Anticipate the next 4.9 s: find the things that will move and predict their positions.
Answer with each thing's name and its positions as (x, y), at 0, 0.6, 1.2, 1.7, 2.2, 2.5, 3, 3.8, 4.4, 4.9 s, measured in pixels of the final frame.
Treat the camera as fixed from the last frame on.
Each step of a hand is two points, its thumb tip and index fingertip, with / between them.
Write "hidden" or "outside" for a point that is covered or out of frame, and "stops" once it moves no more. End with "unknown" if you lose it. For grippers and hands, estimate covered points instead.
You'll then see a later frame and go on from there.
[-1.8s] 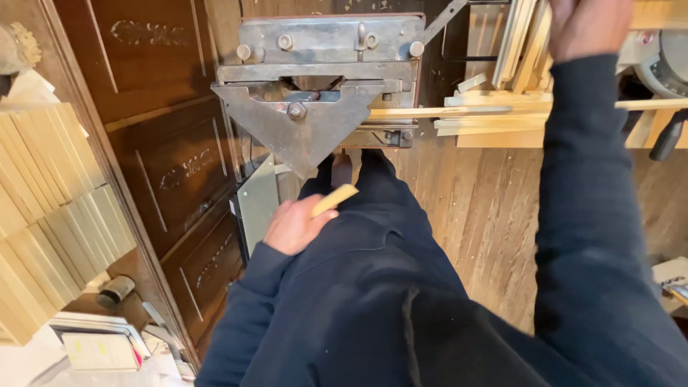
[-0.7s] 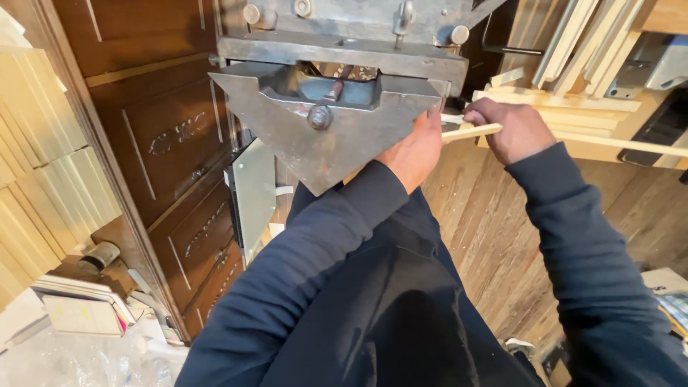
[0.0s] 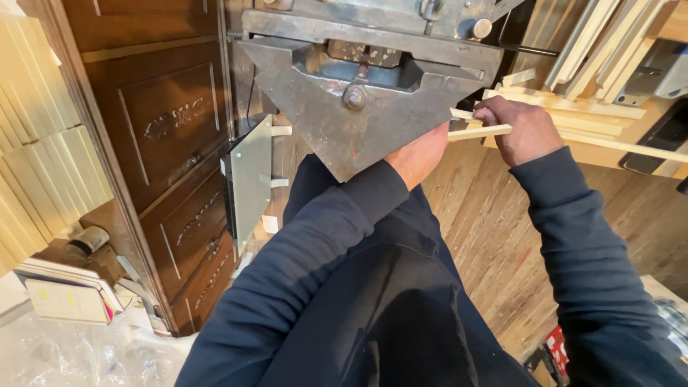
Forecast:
long thin wooden strip: (575, 137) (573, 137) (630, 148) (649, 148) (652, 154) (651, 157) (650, 161) (648, 161) (652, 163) (657, 165)
left hand: (437, 119)/(435, 120) (432, 121)/(433, 115) (434, 119)/(436, 116) (444, 122)/(446, 108) (435, 114)/(440, 98) (432, 116)/(438, 102) (435, 120)/(439, 113) (432, 126)/(432, 115) (432, 126)/(430, 113) (432, 123)/(431, 119)
right hand: (481, 112)/(481, 110) (477, 109)/(477, 109) (475, 114)/(479, 115) (478, 114)/(477, 109) (477, 111)/(471, 98) (471, 108)/(469, 110) (468, 114)/(483, 132) (463, 113)/(484, 132) stops

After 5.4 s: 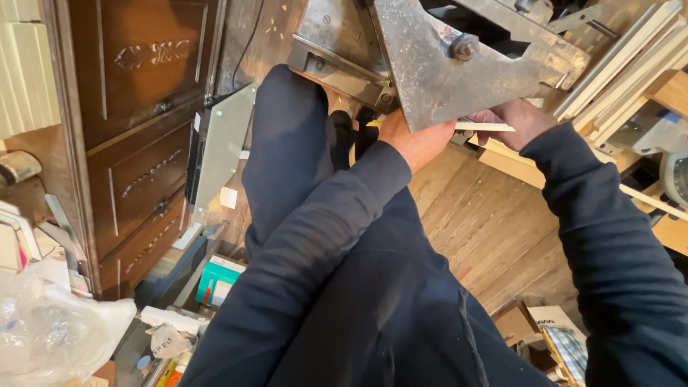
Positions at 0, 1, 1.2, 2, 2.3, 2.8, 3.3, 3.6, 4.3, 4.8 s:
short mitered wooden strip: (460, 126) (463, 124) (465, 139) (226, 143) (257, 165) (212, 56) (237, 10) (242, 5) outside outside
long thin wooden strip: (629, 191) (629, 198) (610, 193) (519, 290) (407, 265) (447, 225) (475, 162) (469, 139) (480, 138) (344, 73)
left hand: (449, 114)/(453, 111) (447, 111)/(448, 94) (445, 121)/(441, 118) (234, 166)/(237, 153) (231, 160)/(246, 145) (197, 60)/(207, 57) (215, 12)/(231, 2) (219, 15)/outside (220, 7)/outside (216, 7)/(211, 1)
right hand: (473, 114)/(479, 134) (476, 109)/(483, 134) (485, 128)/(493, 141) (404, 182)/(405, 207) (319, 159)/(328, 176) (367, 154)/(376, 153) (420, 108)/(429, 105) (404, 97)/(413, 87) (416, 110)/(428, 89) (462, 123)/(470, 108)

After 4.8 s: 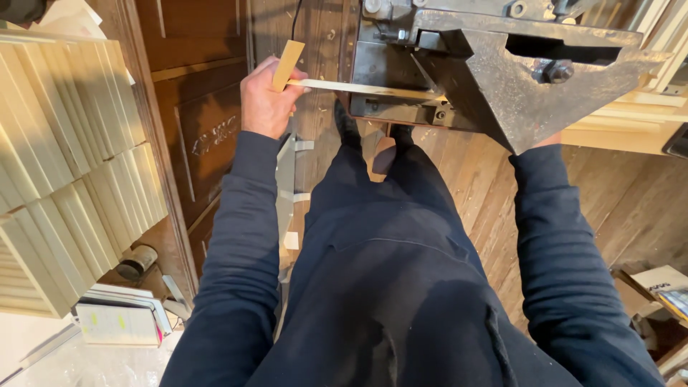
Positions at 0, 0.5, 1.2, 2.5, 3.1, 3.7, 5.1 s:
short mitered wooden strip: (286, 68) (273, 81) (262, 111) (268, 117) (264, 116) (264, 117) (316, 74)
long thin wooden strip: (414, 95) (468, 117) (476, 162) (482, 171) (484, 172) (488, 173) (541, 126)
left hand: (304, 83)/(300, 80) (295, 98)/(295, 91) (285, 124)/(286, 118) (296, 134)/(295, 119) (295, 133)/(292, 119) (294, 134)/(292, 126) (326, 90)/(328, 80)
right hand: (535, 98)/(536, 81) (507, 112)/(523, 88) (487, 147)/(499, 154) (494, 145)/(500, 154) (493, 148)/(497, 153) (501, 148)/(506, 154) (564, 92)/(566, 93)

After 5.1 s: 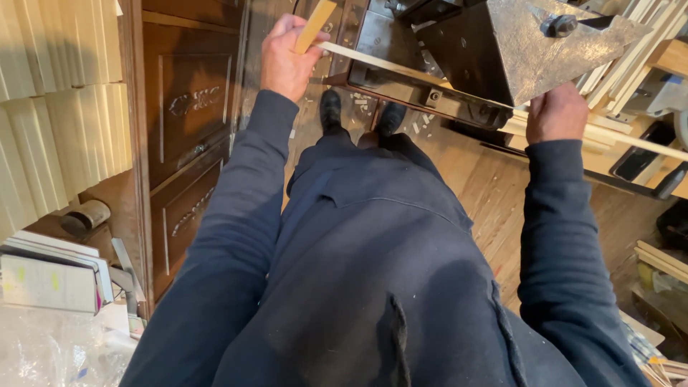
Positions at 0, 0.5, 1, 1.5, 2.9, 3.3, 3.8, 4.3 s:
short mitered wooden strip: (313, 28) (307, 24) (304, 23) (302, 113) hidden hidden hidden hidden
long thin wooden strip: (518, 113) (486, 100) (539, 101) (546, 99) (534, 94) (479, 85) (479, 82) (469, 81)
left hand: (320, 48)/(323, 36) (320, 43)/(319, 31) (319, 40)/(314, 24) (303, 115)/(318, 127) (381, 57)/(373, 52) (378, 59)/(374, 55) (391, 55)/(377, 50) (379, 51)/(375, 44)
right hand: (540, 90)/(542, 92) (532, 89)/(525, 79) (471, 73)/(473, 55) (473, 78)/(476, 58) (477, 71)/(482, 50) (415, 101)/(422, 92) (416, 109)/(435, 72) (399, 80)/(408, 52)

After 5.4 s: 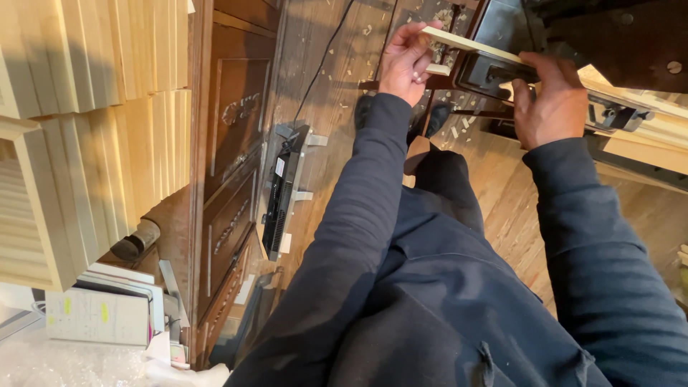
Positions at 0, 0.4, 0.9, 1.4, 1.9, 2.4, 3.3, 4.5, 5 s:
short mitered wooden strip: (436, 69) (431, 72) (423, 69) (421, 70) (422, 69) (421, 68) hidden outside (465, 3)
long thin wooden strip: (521, 62) (520, 62) (523, 60) (522, 58) (527, 55) (594, 74) (588, 53) (578, 55) (538, 69)
left hand: (421, 39)/(421, 29) (422, 39)/(421, 31) (423, 35)/(427, 28) (425, 35)/(428, 26) (425, 32)/(429, 24) (422, 32)/(427, 23) (521, 50)/(533, 38) (459, 3)/outside (478, 25)/(495, 13)
right hand: (523, 86)/(527, 62) (522, 87)/(528, 65) (522, 83)/(533, 63) (520, 84)/(533, 62) (515, 80)/(535, 56) (519, 79)/(538, 54) (563, 104)/(582, 69) (665, 97)/(676, 88) outside

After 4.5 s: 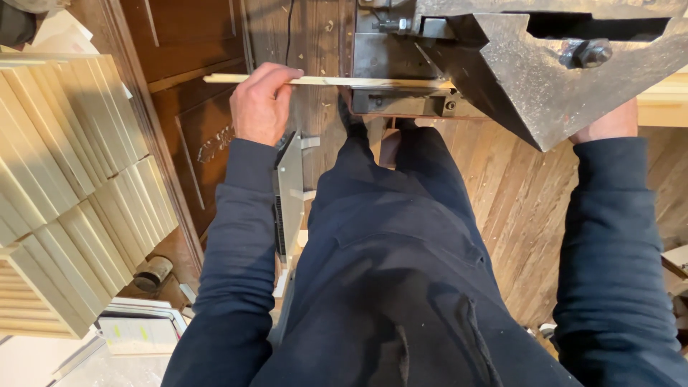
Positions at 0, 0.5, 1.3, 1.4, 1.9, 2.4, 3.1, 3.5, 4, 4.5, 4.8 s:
short mitered wooden strip: (269, 80) (297, 77) (298, 85) (299, 85) (294, 87) (291, 83) hidden hidden hidden hidden hidden
long thin wooden strip: (435, 84) (435, 84) (424, 86) (424, 85) (424, 86) (426, 87) (427, 92) (430, 94) (430, 98) (436, 96) (441, 95)
left hand: (288, 81)/(297, 72) (320, 88)/(328, 77) (319, 95)/(328, 79) (319, 94)/(327, 78) (313, 96)/(320, 79) (312, 90)/(318, 74) (400, 105)/(402, 89) (403, 106)/(406, 90) (399, 107)/(403, 91) (401, 105)/(407, 93) (406, 104)/(410, 92)
right hand: (567, 91)/(577, 78) (594, 80)/(598, 65) (596, 84)/(600, 74) (598, 87)/(599, 77) (575, 88)/(575, 80) (503, 97)/(511, 73) (495, 101)/(497, 80) (499, 101)/(490, 81) (495, 103)/(487, 81) (491, 106)/(486, 84) (488, 109)/(487, 87)

